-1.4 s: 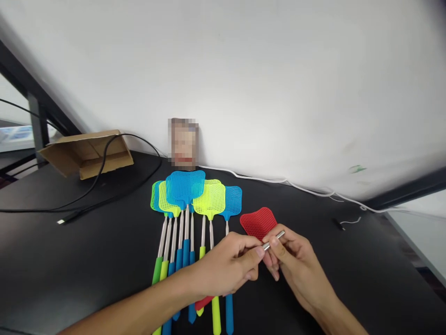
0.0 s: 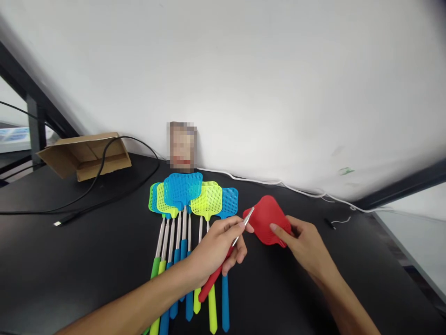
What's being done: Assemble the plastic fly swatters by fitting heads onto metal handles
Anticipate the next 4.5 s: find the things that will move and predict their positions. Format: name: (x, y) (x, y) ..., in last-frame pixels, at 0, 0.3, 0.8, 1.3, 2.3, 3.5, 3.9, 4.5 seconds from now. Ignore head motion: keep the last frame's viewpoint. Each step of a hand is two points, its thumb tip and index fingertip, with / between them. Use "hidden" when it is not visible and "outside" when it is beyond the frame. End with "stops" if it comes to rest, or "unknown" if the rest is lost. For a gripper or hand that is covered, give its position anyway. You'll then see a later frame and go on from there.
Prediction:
red fly swatter head: (269, 220) (293, 200) (293, 204) (293, 204) (297, 211) (274, 201) (275, 203) (262, 187)
metal swatter rod: (242, 228) (247, 238) (255, 241) (256, 240) (252, 251) (251, 236) (248, 242) (242, 231)
red handle grip: (213, 279) (209, 287) (209, 288) (210, 287) (206, 293) hidden (209, 292) (216, 282)
left hand: (245, 222)/(255, 229) (250, 231)/(258, 238) (259, 238)/(263, 248) (260, 237)/(266, 249) (260, 244)/(276, 262) (254, 230)/(258, 234) (254, 229)/(259, 234) (244, 215)/(251, 224)
right hand: (273, 224)/(276, 230) (291, 215)/(289, 224) (284, 221)/(280, 224) (284, 221)/(281, 227) (283, 231)/(281, 247) unknown

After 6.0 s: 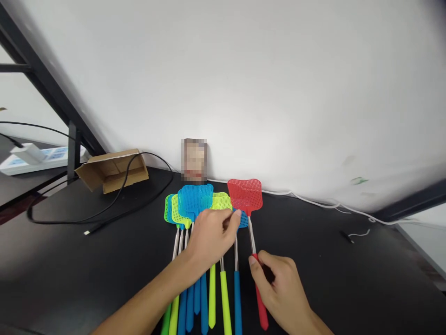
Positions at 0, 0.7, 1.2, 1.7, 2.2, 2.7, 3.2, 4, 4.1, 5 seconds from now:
red fly swatter head: (245, 195) (246, 205) (250, 208) (239, 203) stops
metal swatter rod: (252, 234) (245, 241) (248, 243) (240, 245) hidden hidden hidden hidden hidden hidden
red handle grip: (261, 298) (246, 291) (248, 296) (238, 295) stops
green fly swatter head: (169, 209) (169, 209) (188, 198) (215, 182) (259, 165) (234, 170) (224, 176) (236, 172) (233, 172) (191, 150)
metal swatter rod: (176, 246) (176, 246) (183, 246) (195, 247) (256, 208) (249, 218) (242, 223) (248, 225) (247, 225) (223, 210)
green handle grip: (167, 318) (167, 318) (200, 295) (229, 275) (255, 257) (261, 260) (257, 266) (257, 280) (257, 277) (268, 269)
left hand: (243, 212)/(235, 234) (171, 262)/(160, 279) unknown
right hand: (250, 260)/(269, 282) (239, 266)/(248, 276) (240, 265)/(247, 276) (236, 271)/(239, 277) (257, 244)/(251, 256) (253, 248)/(247, 259) (253, 247)/(244, 260) (255, 263)/(246, 277) (254, 262)/(246, 277) unknown

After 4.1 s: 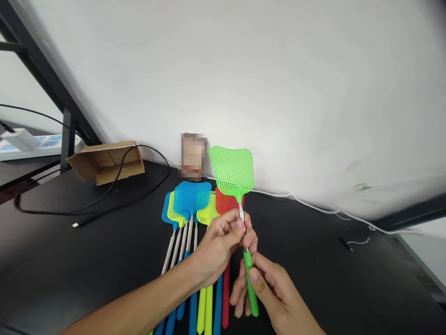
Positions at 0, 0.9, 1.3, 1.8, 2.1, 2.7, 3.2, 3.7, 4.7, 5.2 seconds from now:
green fly swatter head: (232, 170) (189, 144) (248, 174) (270, 196) (285, 217) (300, 221) (275, 225) stops
metal swatter rod: (243, 227) (218, 210) (225, 249) (239, 267) (244, 290) (248, 297) (238, 273) (251, 270) (258, 272) (255, 275)
green handle grip: (251, 284) (263, 274) (266, 271) (258, 265) (258, 265) (258, 265) (258, 265) (258, 265) (263, 264) (265, 273)
left hand: (250, 219)/(250, 229) (218, 190)/(222, 197) (239, 210)/(246, 211) (254, 228)/(261, 239) (266, 244)/(266, 271) (273, 260)/(272, 287) (251, 228)/(256, 237) (255, 240)/(251, 220) (260, 250)/(260, 230) (260, 251)/(266, 247)

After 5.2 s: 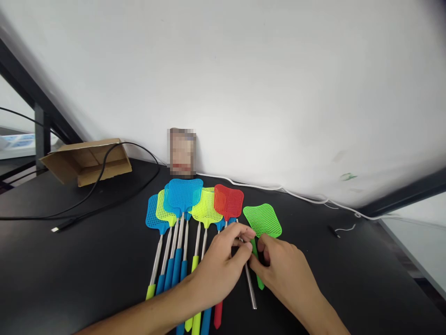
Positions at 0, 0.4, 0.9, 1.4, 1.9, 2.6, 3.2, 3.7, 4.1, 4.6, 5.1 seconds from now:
metal swatter rod: (247, 267) (235, 265) (242, 253) (212, 200) (217, 206) (223, 208) (227, 213) (231, 217) stops
green handle grip: (257, 264) (261, 243) (259, 242) (267, 243) (271, 245) (269, 247) (266, 250) (267, 252) (265, 255) (262, 259) (249, 249)
left hand: (251, 244)/(257, 240) (248, 257)/(235, 261) (245, 252)/(237, 265) (217, 198)/(221, 210) (224, 204)/(225, 213) (234, 211)/(234, 219) (234, 210)/(243, 225) (231, 206)/(234, 219) (233, 210)/(236, 221) (234, 216)/(238, 228) (239, 219)/(241, 233)
right hand: (256, 251)/(263, 258) (264, 245)/(271, 256) (262, 245)/(269, 256) (262, 240)/(259, 237) (263, 244)/(260, 238) (262, 245)/(259, 240) (258, 249)/(256, 237) (258, 248)/(257, 242) (257, 252)/(255, 245) (255, 257)/(252, 255) (248, 252)/(249, 262)

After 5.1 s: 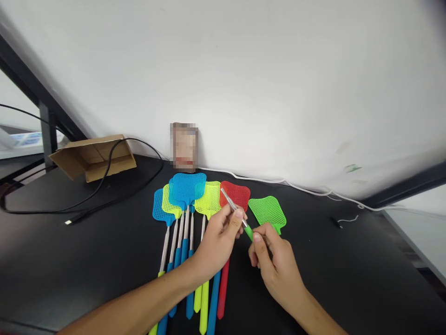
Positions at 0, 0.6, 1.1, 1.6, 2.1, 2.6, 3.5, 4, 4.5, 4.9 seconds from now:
green fly swatter head: (268, 212) (267, 210) (286, 202) (296, 195) (298, 193) (296, 195) (294, 208) (292, 210) (291, 207) (290, 196)
metal swatter rod: (236, 210) (248, 216) (252, 225) (255, 235) (257, 236) (259, 241) (256, 243) (256, 243) (254, 240) (252, 245)
green handle grip: (252, 237) (217, 285) (215, 292) (211, 292) (211, 293) (210, 296) hidden hidden hidden (216, 294)
left hand: (242, 209)/(244, 223) (251, 216)/(253, 231) (256, 222)/(264, 230) (262, 231)/(268, 233) (264, 232)/(270, 231) (266, 238)/(277, 241) (265, 244)/(262, 263) (263, 242)/(259, 264) (263, 237)/(263, 242) (262, 231)/(262, 253)
right hand: (252, 240)/(253, 250) (261, 216)/(281, 207) (288, 205)/(294, 219) (291, 212)/(289, 212) (290, 212)/(287, 216) (287, 216)/(286, 224) (280, 225)/(284, 245) unknown

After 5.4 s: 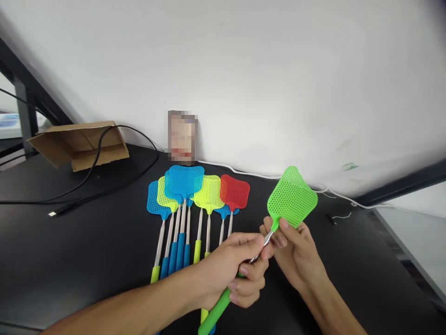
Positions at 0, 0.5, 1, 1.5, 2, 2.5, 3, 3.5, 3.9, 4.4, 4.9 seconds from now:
red fly swatter head: (235, 192) (235, 192) (235, 192) (251, 193) (238, 188) (249, 181) (230, 159) (220, 158) (208, 153) (219, 136) (284, 177)
metal swatter rod: (230, 225) (230, 225) (230, 225) (247, 227) (254, 219) (270, 214) (254, 209) (249, 215) (240, 204) (230, 206) (244, 235)
red handle grip: (223, 305) (223, 305) (223, 305) (244, 280) (269, 240) (288, 237) (270, 237) (262, 242) (263, 248) (271, 226) (273, 237)
green fly swatter head: (292, 197) (275, 187) (225, 170) (212, 188) (215, 186) stops
metal swatter rod: (260, 248) (249, 239) (209, 213) hidden hidden hidden hidden hidden hidden (215, 229) (215, 229)
green handle grip: (217, 312) (218, 302) (198, 266) (207, 278) (211, 279) stops
left hand: (267, 236)/(267, 260) (258, 221)/(263, 239) (215, 197)/(216, 193) (208, 217)/(216, 205) (213, 212)/(217, 209) (233, 218)/(228, 217) (239, 217)/(248, 213) (259, 218)/(258, 225) (242, 199)/(245, 208) (230, 187)/(234, 188) (255, 209)/(262, 222)
right hand: (278, 219)/(287, 240) (272, 215)/(272, 235) (250, 224)/(250, 235) (245, 238)/(253, 249) (264, 232)/(268, 241) (279, 229)/(285, 237) (258, 232)/(256, 232) (253, 239)/(254, 261) (251, 242)/(261, 263) (265, 223)/(273, 236) (271, 222)/(266, 218)

